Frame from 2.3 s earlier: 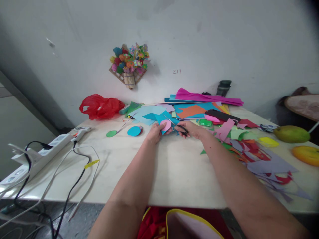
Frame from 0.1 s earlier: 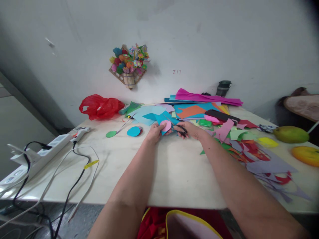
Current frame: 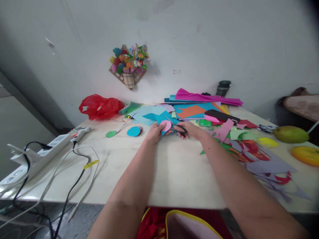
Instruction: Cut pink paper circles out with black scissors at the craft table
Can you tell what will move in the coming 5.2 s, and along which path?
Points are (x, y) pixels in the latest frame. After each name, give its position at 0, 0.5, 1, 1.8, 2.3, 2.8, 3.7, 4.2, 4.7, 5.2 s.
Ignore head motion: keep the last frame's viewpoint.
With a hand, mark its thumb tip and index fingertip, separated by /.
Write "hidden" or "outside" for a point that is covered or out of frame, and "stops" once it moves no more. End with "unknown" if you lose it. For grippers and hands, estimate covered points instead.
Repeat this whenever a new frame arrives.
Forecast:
right hand: (174, 126)/(178, 132) (173, 127)/(178, 132) (173, 126)/(178, 132) (174, 128)/(178, 132) (175, 128)/(177, 132) (175, 128)/(177, 131) (174, 132)/(175, 130) stops

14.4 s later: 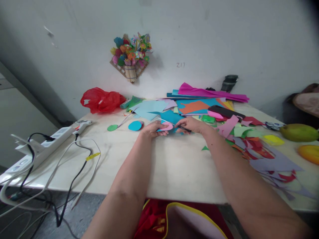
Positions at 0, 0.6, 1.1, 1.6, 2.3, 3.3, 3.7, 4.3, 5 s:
black scissors: (176, 125) (178, 129) (187, 128) (180, 125) (181, 130) stops
pink paper circle: (166, 126) (168, 126) (160, 116) (166, 120) (174, 126) (172, 116) (170, 116) stops
left hand: (169, 125)/(169, 128) (171, 125)/(168, 130) (163, 113)/(163, 116) unknown
right hand: (175, 132)/(174, 130) (173, 135)/(174, 131) (186, 131)/(187, 133) (179, 128)/(182, 129) (175, 125)/(180, 127) (174, 117)/(178, 119) (173, 117)/(175, 120) (172, 118)/(174, 121) (171, 120)/(173, 121)

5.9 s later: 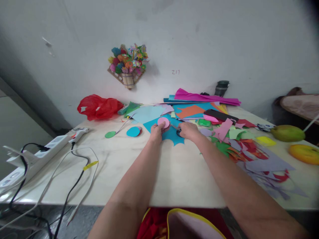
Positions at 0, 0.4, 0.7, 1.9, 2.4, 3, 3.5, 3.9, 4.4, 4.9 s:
black scissors: (178, 130) (178, 124) (178, 123) (173, 127) stops
right hand: (182, 133)/(178, 130) (179, 129)/(177, 127) (173, 125)/(176, 127) (168, 126)/(172, 130) (167, 127)/(173, 131) (167, 127)/(172, 130) (168, 127)/(172, 130) stops

